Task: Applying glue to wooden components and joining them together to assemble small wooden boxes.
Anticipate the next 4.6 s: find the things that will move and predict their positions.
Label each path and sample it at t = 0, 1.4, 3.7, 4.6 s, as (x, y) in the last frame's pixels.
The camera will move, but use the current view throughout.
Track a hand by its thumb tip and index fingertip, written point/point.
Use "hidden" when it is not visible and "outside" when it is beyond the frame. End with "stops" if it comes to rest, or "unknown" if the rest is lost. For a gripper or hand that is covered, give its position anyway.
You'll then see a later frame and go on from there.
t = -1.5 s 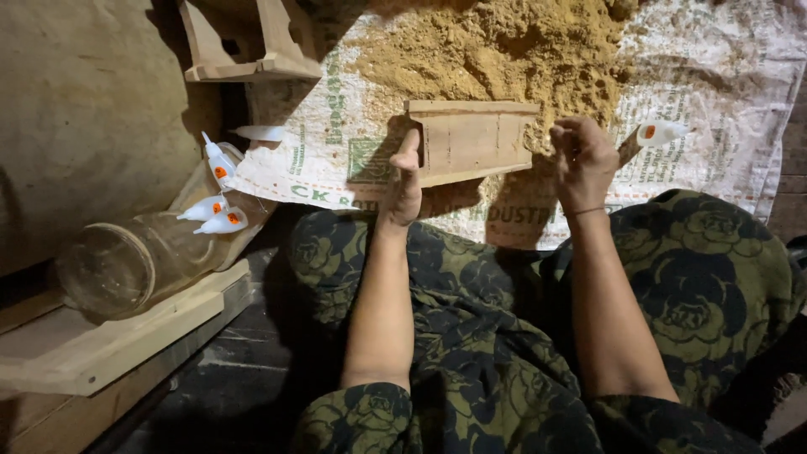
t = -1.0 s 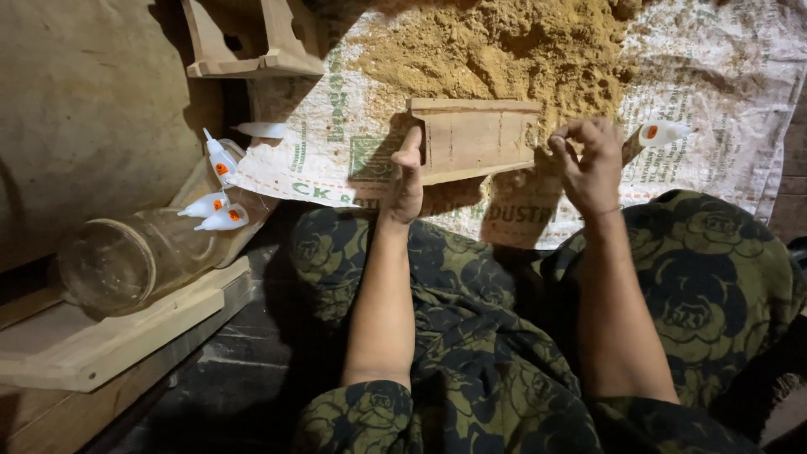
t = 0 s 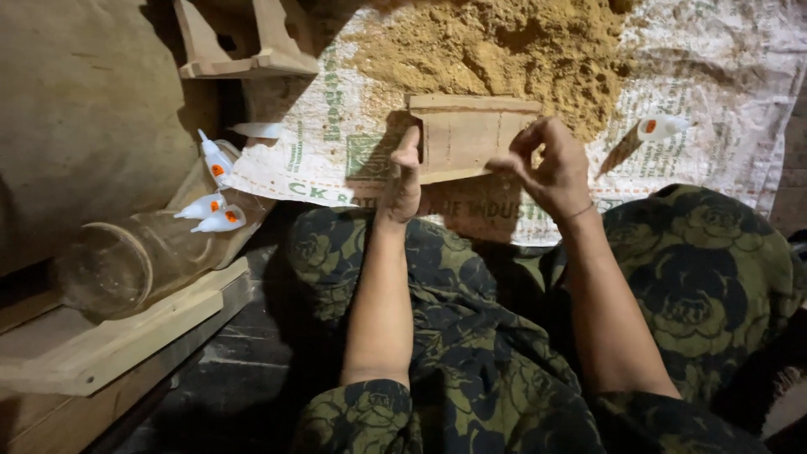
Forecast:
white glue bottle with orange label: (658, 127) (658, 127) (580, 148) (466, 207)
right hand: (504, 148)/(530, 135) (499, 144)/(523, 141) (569, 154)/(572, 149) (471, 210)/(473, 197)

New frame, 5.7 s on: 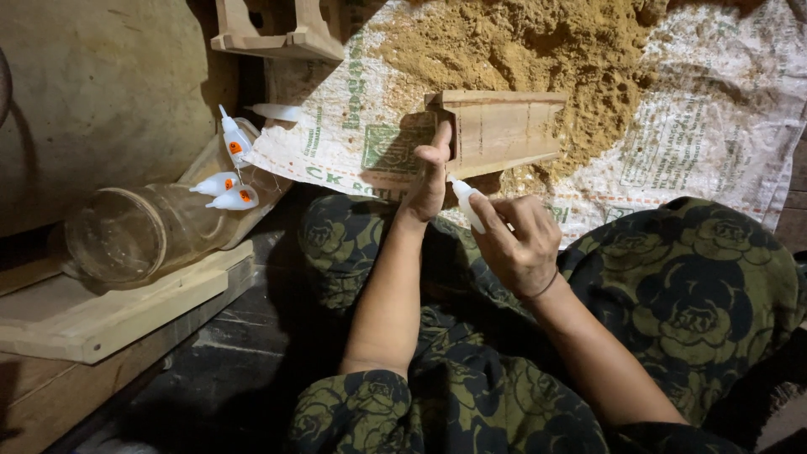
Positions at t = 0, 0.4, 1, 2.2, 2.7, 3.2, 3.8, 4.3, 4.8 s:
white glue bottle with orange label: (469, 203) (467, 203) (473, 201) (497, 196) (507, 194) (520, 191) (537, 187) (548, 185) (558, 183)
right hand: (478, 208)/(473, 201) (476, 205)/(471, 205) (483, 210)/(478, 204) (510, 205)/(503, 198) (520, 203)/(511, 196) (532, 202)/(524, 191) (547, 201)/(538, 187) (559, 197)/(549, 182) (570, 190)/(562, 177)

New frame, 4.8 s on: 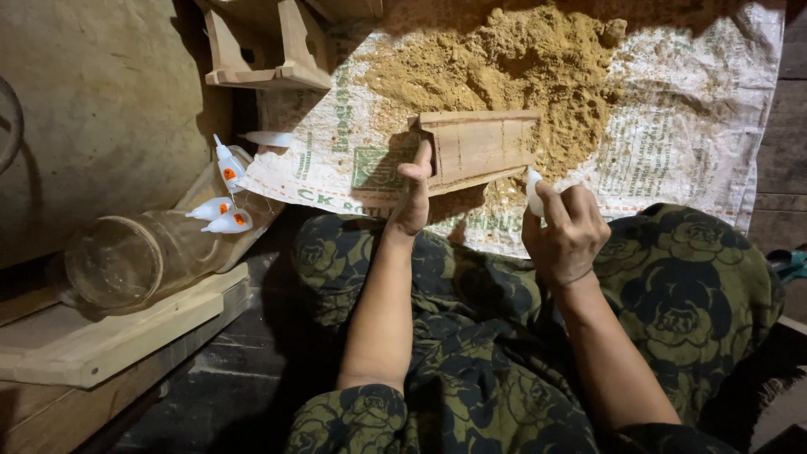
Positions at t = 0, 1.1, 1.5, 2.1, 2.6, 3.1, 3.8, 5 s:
tapered wooden box: (479, 149) (469, 153) (462, 146) (437, 125) (446, 159) (451, 145) (468, 167) (468, 157)
white glue bottle with orange label: (535, 193) (630, 137) stops
left hand: (419, 166)/(426, 143) (423, 164)/(415, 140) (445, 173)/(441, 150) (438, 161)/(427, 144) (416, 181)/(400, 154) (443, 194)/(443, 167) (449, 226)/(432, 202) (467, 198)/(402, 108)
right hand: (546, 199)/(537, 188) (614, 139)/(644, 135) (634, 189)/(684, 161) (647, 179)/(689, 153) (584, 179)/(593, 162) (560, 183)/(564, 168) (552, 187)/(556, 173) (560, 144)/(566, 125)

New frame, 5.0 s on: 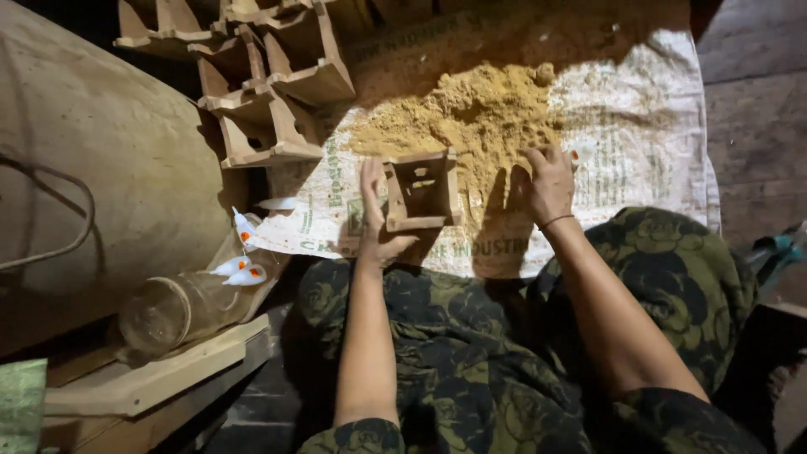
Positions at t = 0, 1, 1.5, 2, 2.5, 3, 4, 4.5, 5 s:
tapered wooden box: (422, 190) (437, 190) (438, 193) (430, 195) (431, 199) (420, 198) (460, 205) (444, 199) (445, 200)
left hand: (428, 223)/(363, 160) (438, 238)/(391, 156) (426, 233)/(394, 160) (420, 242)/(398, 154) (423, 247)/(396, 158) (416, 235)/(390, 156) (450, 232)/(414, 172) (446, 223)/(417, 164) (453, 222)/(419, 165)
right hand: (520, 170)/(520, 153) (490, 162)/(488, 153) (472, 159)/(472, 152) (468, 167)/(467, 159) (465, 171)/(469, 156) (476, 155)/(469, 141) (476, 164)/(480, 166) (442, 172)/(442, 171) (440, 160)/(438, 157)

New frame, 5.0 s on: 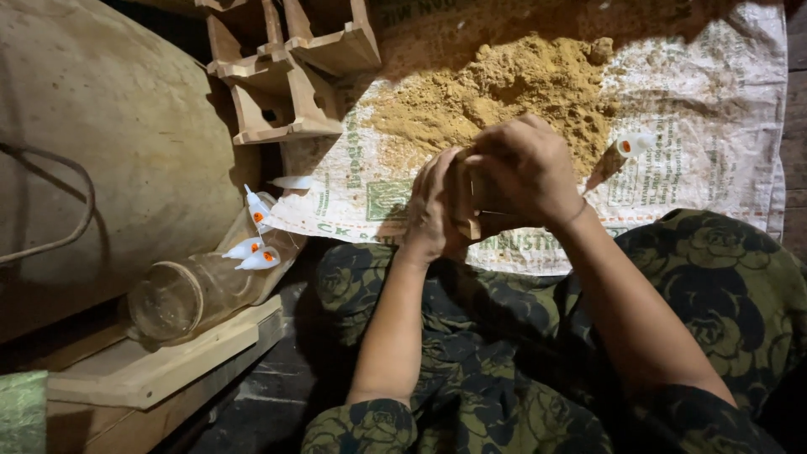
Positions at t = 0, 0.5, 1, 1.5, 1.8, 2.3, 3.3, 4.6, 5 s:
tapered wooden box: (479, 195) (475, 184) (442, 177) (460, 171) (462, 171) (461, 176) (460, 174) stops
left hand: (486, 220)/(451, 154) (483, 214)/(436, 147) (448, 200)/(421, 141) (471, 207)/(410, 144) (467, 210)/(414, 140) stops
right hand: (479, 151)/(477, 149) (553, 133)/(548, 125) (555, 175)/(555, 174) (532, 179)/(535, 176) (517, 190)/(520, 185) (507, 202)/(514, 188) (546, 196)/(546, 194) (528, 201)/(518, 190) (533, 202)/(520, 186)

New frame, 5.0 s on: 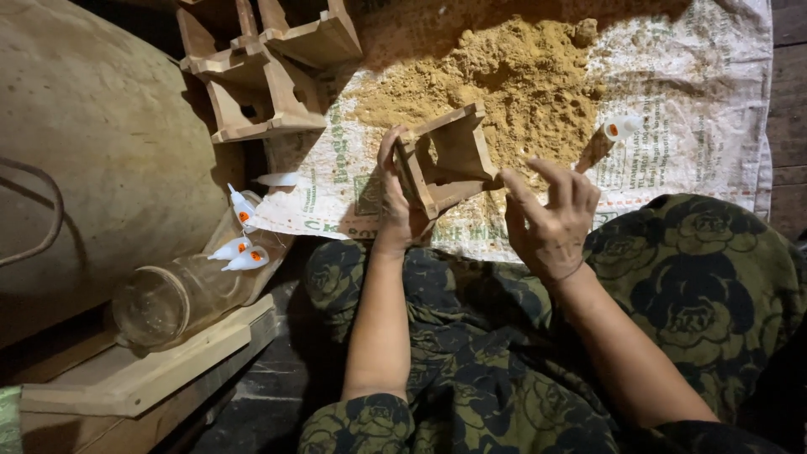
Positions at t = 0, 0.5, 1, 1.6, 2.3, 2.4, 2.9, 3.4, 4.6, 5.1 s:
left hand: (452, 204)/(396, 136) (454, 202)/(396, 130) (462, 196)/(398, 131) (460, 186)/(408, 133) (461, 194)/(410, 133) (459, 200)/(411, 135) (457, 191)/(410, 137) (459, 196)/(411, 138) (422, 174)/(394, 132) (448, 191)/(394, 131)
right hand: (521, 189)/(507, 174) (514, 191)/(493, 181) (533, 181)/(530, 177) (511, 176)/(510, 182) (449, 211)/(452, 218) (448, 214)/(450, 223) (467, 221)/(437, 215) (477, 222)/(445, 218) (610, 160)/(658, 133) (614, 120)/(621, 116)

